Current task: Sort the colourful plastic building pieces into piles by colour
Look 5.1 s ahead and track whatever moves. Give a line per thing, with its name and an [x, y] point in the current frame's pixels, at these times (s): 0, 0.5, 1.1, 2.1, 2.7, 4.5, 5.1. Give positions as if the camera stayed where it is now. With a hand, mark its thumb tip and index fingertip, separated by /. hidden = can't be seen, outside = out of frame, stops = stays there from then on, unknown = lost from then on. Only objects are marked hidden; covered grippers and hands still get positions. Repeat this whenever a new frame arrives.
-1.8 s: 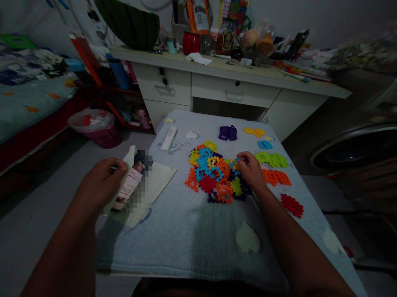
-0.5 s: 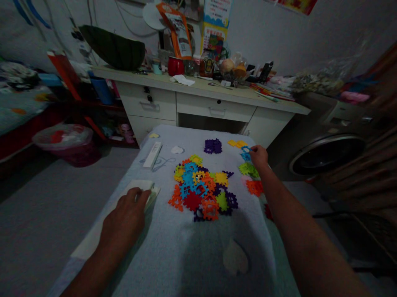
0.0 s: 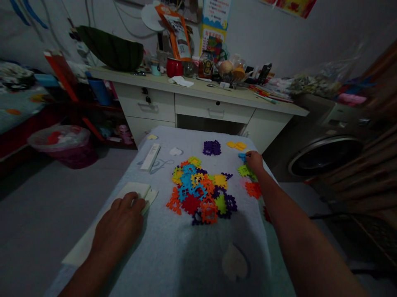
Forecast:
yellow plastic piece: [220, 180] [220, 180] [220, 180] [219, 178] [221, 176] [240, 147] [239, 146]
left hand: [136, 213]/[144, 205] [163, 207]/[165, 194] [187, 167]/[185, 164] [188, 165]/[186, 165] stops
right hand: [248, 158]/[244, 156] [248, 160]/[244, 157] [223, 184]/[219, 174] [227, 186]/[223, 178] [222, 182]/[222, 169] [239, 157]/[244, 152] [226, 179]/[218, 174]

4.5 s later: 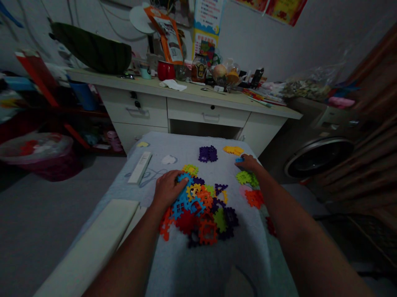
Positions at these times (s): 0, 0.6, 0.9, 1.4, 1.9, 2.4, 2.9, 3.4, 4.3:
purple triangular piece: [220, 189] [219, 188] [219, 187] [205, 163] [200, 153] [203, 157] [203, 157] [203, 157] hidden
purple plastic piece: [200, 181] [200, 181] [200, 181] [200, 181] [200, 181] [200, 181] [203, 179] [209, 172] [202, 151]
right hand: [237, 163]/[241, 158] [225, 188]/[216, 183] [224, 190]/[219, 186] [210, 163]/[206, 161] [205, 157]/[201, 152] [208, 180]/[205, 177] [210, 181]/[207, 177] [218, 174]/[215, 170] [205, 155]/[205, 150]

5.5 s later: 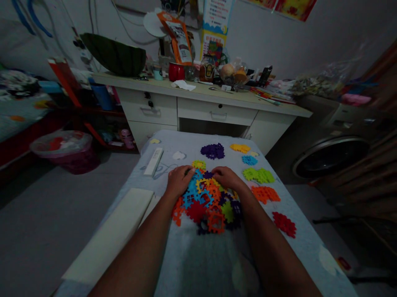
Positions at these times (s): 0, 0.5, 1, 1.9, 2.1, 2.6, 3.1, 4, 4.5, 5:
purple gear piece: [208, 175] [215, 167] [214, 175] [210, 176] [210, 176] [212, 176] [211, 148] [214, 150] stops
green gear piece: hidden [219, 178] [219, 178] [219, 178] [219, 178] [219, 178] [219, 178] [219, 178] [224, 179] [261, 172]
right hand: [215, 177]/[211, 176] [221, 167]/[221, 164] [225, 177]/[219, 173] [218, 182]/[211, 176] [218, 183]/[207, 174] [218, 184]/[213, 172] [210, 154]/[215, 147] [223, 175]/[218, 169] [229, 179]/[224, 174] [265, 172]/[266, 169]

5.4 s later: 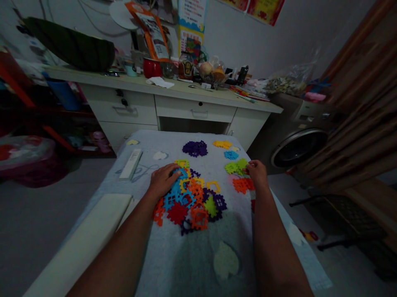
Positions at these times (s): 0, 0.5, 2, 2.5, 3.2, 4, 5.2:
yellow arch piece: [213, 185] [213, 185] [214, 180] [216, 157] [225, 144] [224, 144] hidden
yellow square piece: [198, 182] [198, 182] [198, 182] [198, 182] [198, 182] [199, 181] [217, 145]
right hand: [246, 166]/[248, 164] [247, 164]/[246, 160] [219, 187]/[215, 177] [219, 162]/[218, 155] [229, 146]/[229, 146] [204, 183]/[201, 181] [222, 147]/[223, 146]

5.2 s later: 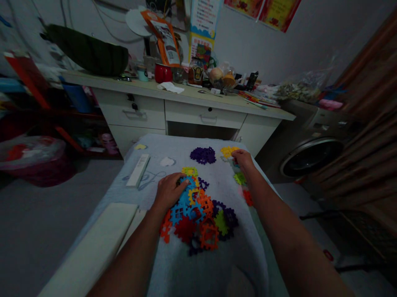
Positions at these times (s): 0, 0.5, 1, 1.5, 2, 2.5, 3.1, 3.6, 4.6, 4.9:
purple openwork piece: [203, 184] [203, 184] [203, 184] [203, 183] [206, 171] [208, 151] [203, 154] [207, 154] [207, 154] hidden
green square piece: [190, 172] [190, 172] [190, 172] [190, 172] [190, 172] [190, 172] [190, 172] [191, 171] [254, 166] [261, 173]

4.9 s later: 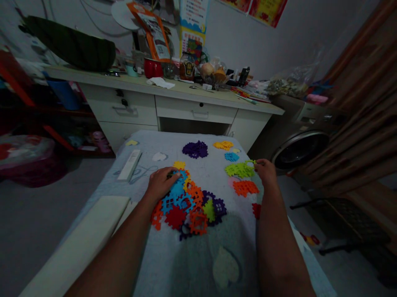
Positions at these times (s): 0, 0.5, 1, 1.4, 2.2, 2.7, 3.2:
right hand: [255, 165]/[255, 163] [253, 170]/[252, 169] [251, 170]/[250, 170] [251, 170]/[250, 169] [250, 165]/[246, 161] [200, 192]/[195, 186] [204, 190]/[202, 187]

